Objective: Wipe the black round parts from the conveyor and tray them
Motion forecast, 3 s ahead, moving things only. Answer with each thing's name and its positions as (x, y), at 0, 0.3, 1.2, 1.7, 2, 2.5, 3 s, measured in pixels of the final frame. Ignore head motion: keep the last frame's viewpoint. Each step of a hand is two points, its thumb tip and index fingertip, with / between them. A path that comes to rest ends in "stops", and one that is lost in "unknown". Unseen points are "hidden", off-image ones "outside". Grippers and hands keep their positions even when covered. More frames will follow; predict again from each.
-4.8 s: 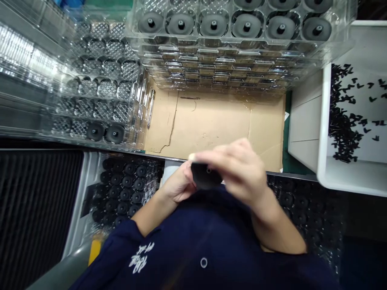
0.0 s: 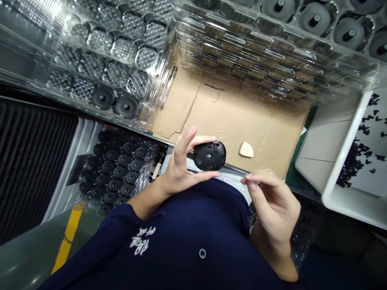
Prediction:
black round plastic part: (210, 155) (225, 164) (229, 187) (224, 184) (217, 184) (214, 180) (191, 175)
left hand: (221, 178)/(195, 127) (234, 192)/(219, 135) (234, 212)/(235, 141) (226, 210)/(236, 142) (218, 206)/(233, 144) (213, 207)/(230, 141) (197, 170)/(184, 172)
right hand: (246, 180)/(242, 175) (235, 176)/(232, 170) (240, 192)/(233, 193) (234, 188)/(230, 190) (224, 189)/(222, 192) (224, 189)/(220, 190) (239, 153)/(237, 152)

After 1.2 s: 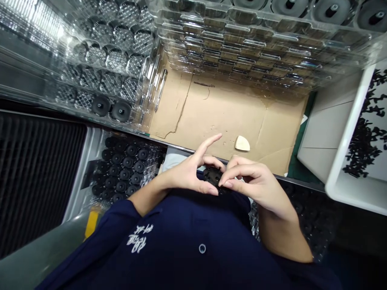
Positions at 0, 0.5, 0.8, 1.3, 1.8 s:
black round plastic part: (213, 178) (210, 176) (203, 176) (199, 173) (180, 170)
left hand: (216, 202)/(220, 133) (210, 200)/(221, 135) (204, 198)/(219, 137) (199, 198)/(212, 133) (184, 164)/(175, 168)
right hand: (222, 181)/(218, 184) (218, 179)/(215, 181) (208, 180)/(208, 184) (208, 180)/(204, 182) (229, 146)/(227, 145)

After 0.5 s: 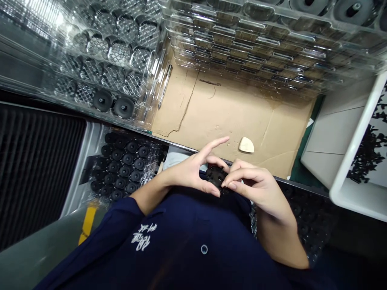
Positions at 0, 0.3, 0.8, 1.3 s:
black round plastic part: (216, 179) (209, 179) (205, 175) (184, 171)
left hand: (217, 205)/(229, 137) (210, 201)/(227, 139) (205, 202)/(221, 135) (190, 166)/(179, 169)
right hand: (225, 183)/(222, 185) (215, 184)/(214, 187) (215, 184)/(211, 185) (235, 148)/(233, 147)

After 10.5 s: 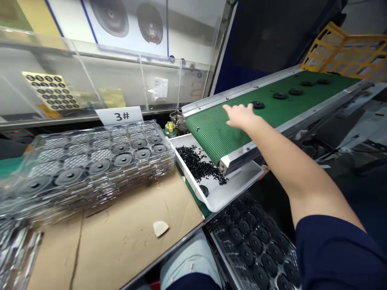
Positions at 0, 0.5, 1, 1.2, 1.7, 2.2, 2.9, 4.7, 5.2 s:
cream wedge sponge: (160, 229) (160, 229) (160, 229) (160, 229) (160, 229) (160, 229) (145, 242) (75, 281) (153, 234)
black round plastic part: hidden (244, 112) (225, 74) outside outside outside (93, 266) hidden (103, 261)
right hand: (225, 122)/(225, 107) (235, 111)/(251, 100) (216, 86)/(227, 58) (163, 38)/outside unknown

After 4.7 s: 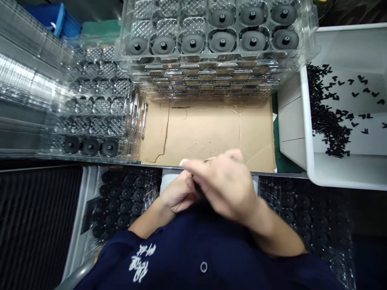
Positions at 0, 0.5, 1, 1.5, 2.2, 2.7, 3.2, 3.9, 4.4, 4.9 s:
cream wedge sponge: (183, 164) (221, 155) (195, 157) (213, 171) (231, 152) (234, 159) (182, 156) (175, 167) (205, 172) (187, 159)
black round plastic part: hidden (196, 157) (196, 168) (199, 170) (199, 179) (199, 173) (197, 172) (189, 164) (190, 175) (189, 176)
right hand: (208, 163)/(195, 152) (219, 157)/(219, 149) (210, 154)/(203, 140) (212, 177)/(202, 167) (232, 148)/(225, 142) (233, 162)/(229, 151) (205, 163)/(188, 160) (188, 181)/(175, 169) (206, 182)/(194, 173) (206, 165)/(191, 160)

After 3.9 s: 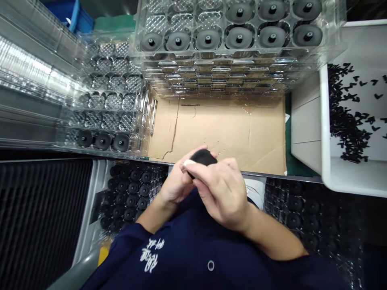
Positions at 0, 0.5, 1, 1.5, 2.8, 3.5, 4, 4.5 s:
cream wedge sponge: (189, 165) (217, 171) (200, 158) (236, 159) (233, 144) stops
black round plastic part: (202, 163) (205, 174) (204, 175) (204, 176) (196, 167) (214, 170) (196, 141) (205, 15)
left hand: (195, 173)/(203, 149) (189, 188)/(205, 153) unknown
right hand: (204, 181)/(191, 168) (220, 182)/(208, 172) (221, 165)/(205, 159) (235, 165)/(228, 154) (233, 146)/(232, 136) (217, 180)/(210, 167) (248, 108)/(247, 118) (253, 110)/(250, 119)

